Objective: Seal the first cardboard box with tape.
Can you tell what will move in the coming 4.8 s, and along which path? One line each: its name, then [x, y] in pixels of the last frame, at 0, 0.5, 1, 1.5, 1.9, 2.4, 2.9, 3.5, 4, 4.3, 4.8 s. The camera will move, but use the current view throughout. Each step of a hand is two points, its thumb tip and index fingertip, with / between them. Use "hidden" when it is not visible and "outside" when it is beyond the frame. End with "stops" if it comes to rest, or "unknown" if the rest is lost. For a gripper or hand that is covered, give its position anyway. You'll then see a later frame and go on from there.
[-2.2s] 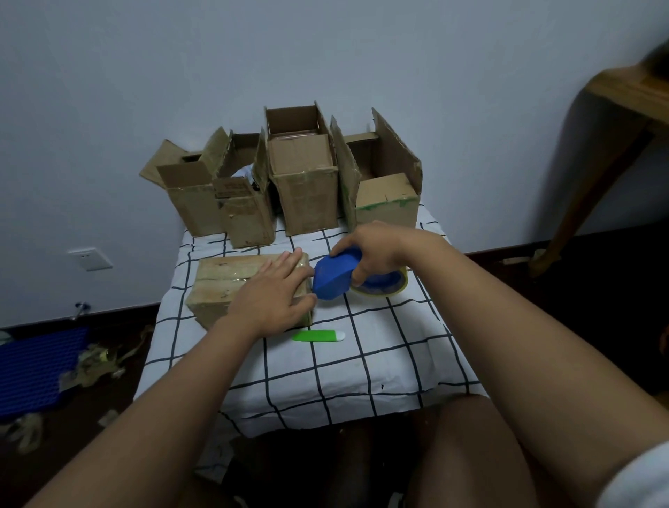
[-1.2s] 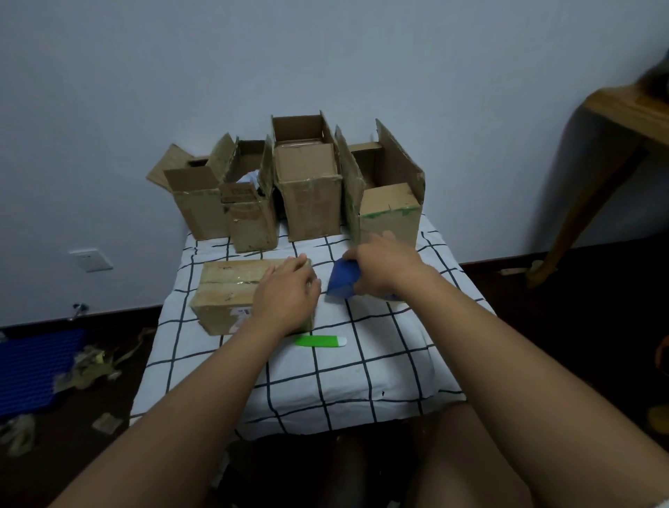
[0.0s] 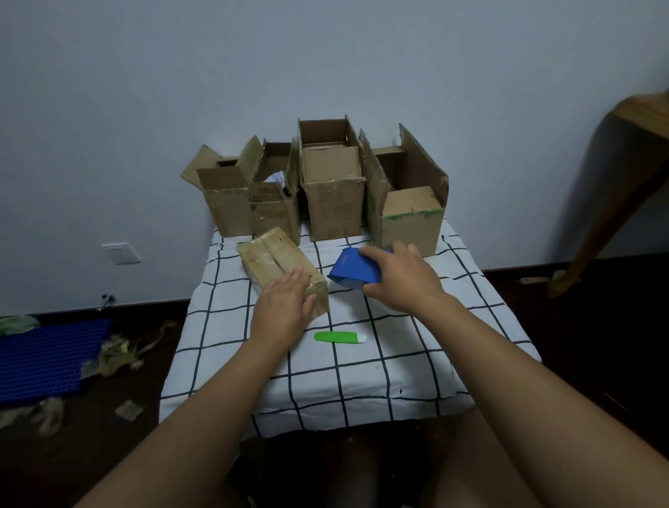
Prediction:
small taped cardboard box: [282, 268] [283, 261] [259, 286] [253, 289] [259, 291] [257, 292] [260, 288] [251, 287] [268, 293] [278, 287] [286, 280]
blue tape dispenser with tape roll: [363, 270] [367, 266] [341, 273] [331, 274] [334, 256] [299, 237] [285, 239] [213, 224] [283, 246] [334, 243] [346, 246]
left hand: [314, 292]/[306, 267] [307, 298]/[306, 273] [283, 315]/[282, 292] [288, 315]/[278, 303] [277, 327]/[278, 288] [283, 327]/[274, 276] [273, 300]/[262, 281] [257, 295]/[247, 283] [266, 288]/[249, 291] [288, 292]/[251, 276] [287, 301]/[293, 283]
right hand: [362, 283]/[360, 244] [366, 278]/[364, 238] [340, 285]/[337, 243] [330, 287]/[329, 242] [330, 269]/[337, 224] [299, 244]/[311, 202] [289, 248]/[292, 207] [218, 233]/[220, 198] [286, 253]/[284, 215] [336, 250]/[337, 213] [349, 255]/[347, 215]

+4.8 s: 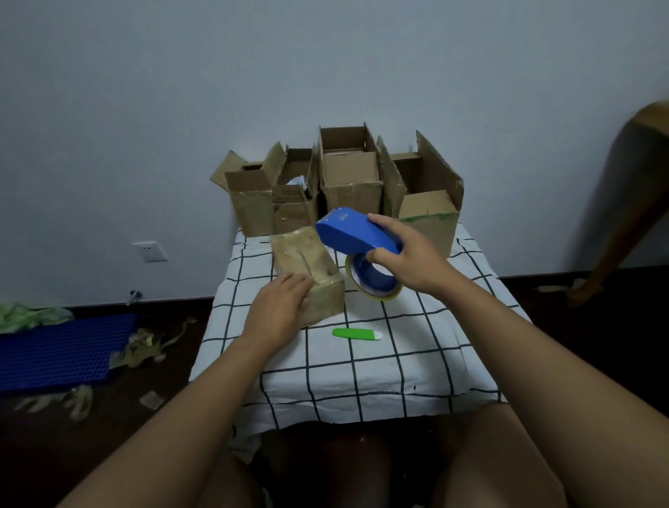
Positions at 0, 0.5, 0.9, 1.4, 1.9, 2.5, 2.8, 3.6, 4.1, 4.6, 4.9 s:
blue tape dispenser with tape roll: [364, 244] [342, 251] [336, 263] [359, 264] [367, 263] [367, 263] [365, 264] [365, 273] stops
left hand: [307, 295]/[313, 279] [283, 242]/[311, 280] [284, 272]/[293, 273] [261, 263]/[259, 275] [270, 281]/[268, 287] [274, 281]/[274, 289] [279, 280]/[274, 293] [275, 284]/[263, 289] [272, 291]/[280, 285] [305, 307]/[286, 274] [321, 309]/[322, 279]
right hand: [367, 252]/[365, 215] [354, 264]/[335, 226] [351, 276]/[330, 232] [360, 276]/[346, 234] [369, 269]/[348, 233] [367, 270]/[348, 234] [363, 270]/[346, 234] [365, 280]/[347, 247] [364, 283]/[346, 249] [367, 283]/[349, 250] [368, 287]/[354, 252]

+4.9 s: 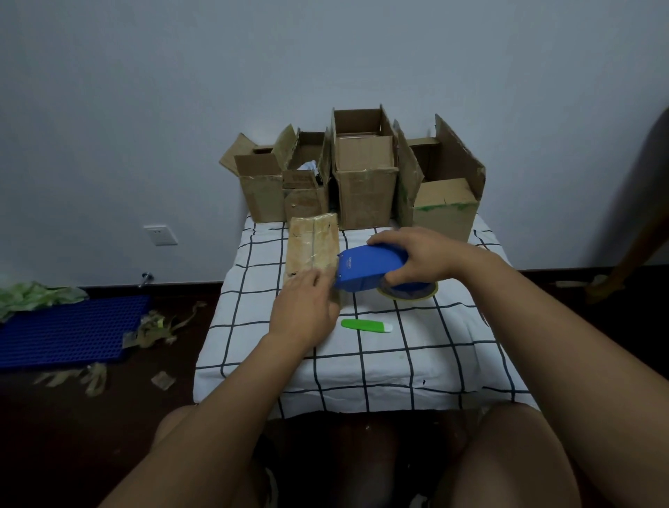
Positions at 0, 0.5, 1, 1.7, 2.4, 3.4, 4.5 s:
small taped cardboard box: [313, 260] [320, 262] [321, 261] [318, 263] [313, 263] [303, 266] [296, 267]
blue tape dispenser with tape roll: [378, 268] [387, 266] [385, 271] [367, 268] [383, 254] [325, 235] [324, 235]
left hand: [330, 300]/[331, 268] [327, 303]/[329, 271] [331, 303]/[331, 270] [332, 300]/[335, 263] [321, 307]/[324, 272] [311, 288]/[307, 281] [292, 288]/[294, 279]
right hand: [379, 278]/[366, 241] [390, 276]/[374, 238] [387, 280]/[368, 246] [365, 272]/[354, 248] [380, 268]/[382, 227] [320, 238]/[336, 204] [320, 240]/[335, 205]

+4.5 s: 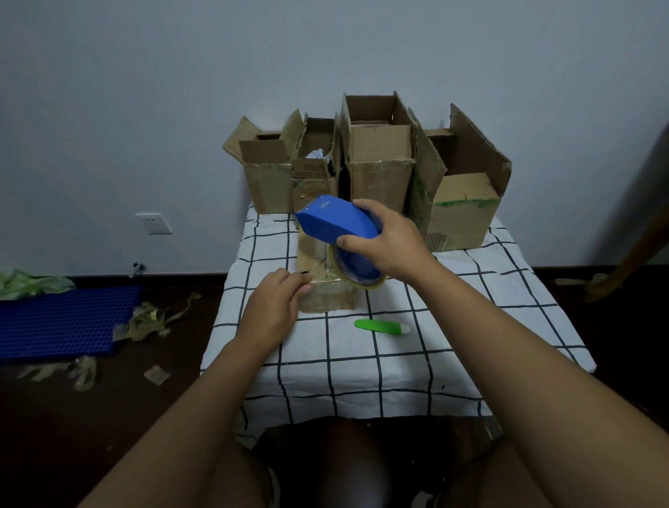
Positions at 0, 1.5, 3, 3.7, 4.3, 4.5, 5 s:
small taped cardboard box: [322, 267] [324, 270] [329, 249] [330, 249] [322, 261] stops
blue tape dispenser with tape roll: [343, 230] [344, 231] [396, 259] stops
left hand: [305, 286]/[307, 277] [319, 287]/[303, 284] [357, 281]/[340, 276] [344, 284]/[342, 278] [289, 304]/[298, 287] [319, 301]/[300, 275] [311, 288]/[298, 270]
right hand: [340, 236]/[355, 198] [342, 238]/[357, 201] [389, 269]/[414, 238] stops

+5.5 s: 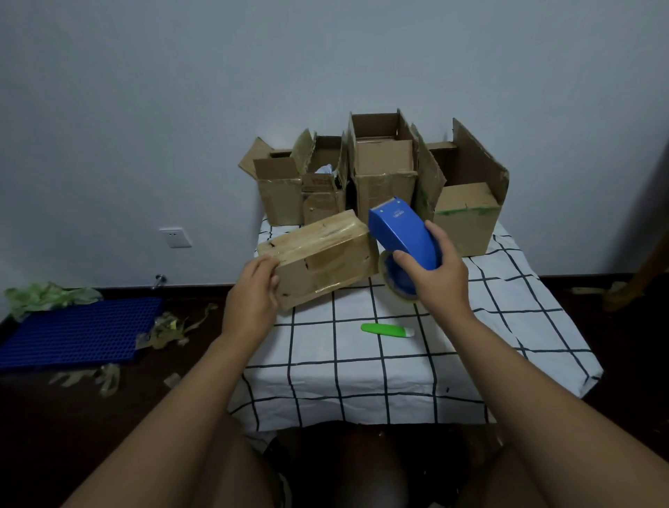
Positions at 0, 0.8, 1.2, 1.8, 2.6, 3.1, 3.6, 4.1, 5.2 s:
small taped cardboard box: [319, 260] [310, 276] [313, 276] [312, 271] [294, 287] stops
blue tape dispenser with tape roll: [406, 243] [398, 272] [460, 252] [425, 246] [363, 264] [352, 266] [360, 269] [359, 278] [371, 276]
left hand: [272, 277]/[278, 261] [351, 288]/[344, 252] [359, 290]/[347, 274] [337, 277]/[334, 269] [273, 256]/[295, 292] [289, 266]/[290, 270] [310, 276]/[319, 281] [296, 276]/[302, 279] [277, 268]/[279, 278]
right hand: [398, 252]/[422, 222] [395, 279]/[405, 245] [458, 256]/[463, 222] [428, 247]/[433, 216] [367, 277]/[358, 230] [359, 281]/[347, 232] [367, 285]/[355, 237] [368, 298]/[351, 247] [379, 289]/[360, 242]

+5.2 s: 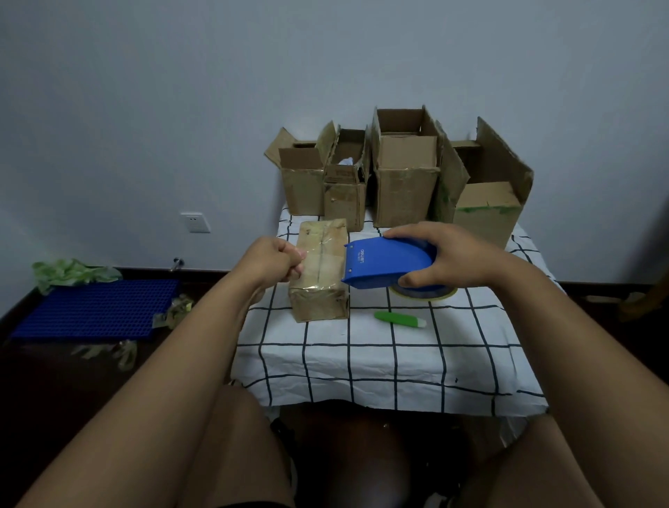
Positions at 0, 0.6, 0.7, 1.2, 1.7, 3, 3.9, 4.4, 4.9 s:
small taped cardboard box: [320, 270] [320, 270] [320, 270] [320, 270] [320, 270] [328, 265] [299, 264] [299, 265] [307, 262]
blue tape dispenser with tape roll: [393, 265] [410, 264] [413, 265] [421, 265] [427, 265] [430, 281] [355, 279] [357, 283] [362, 284]
left hand: [301, 253]/[302, 263] [251, 248]/[249, 262] [257, 249]/[257, 258] [272, 256]/[271, 265] [282, 273]/[281, 280] [350, 301]/[354, 274] [286, 291]/[291, 271] [295, 304]/[316, 271] [302, 300]/[324, 274]
right hand: [400, 278]/[383, 232] [415, 274]/[398, 231] [416, 275]/[398, 234] [424, 273]/[402, 236] [428, 272]/[408, 235] [431, 289]/[411, 253] [356, 286]/[342, 250] [360, 290]/[346, 254] [362, 292]/[348, 260]

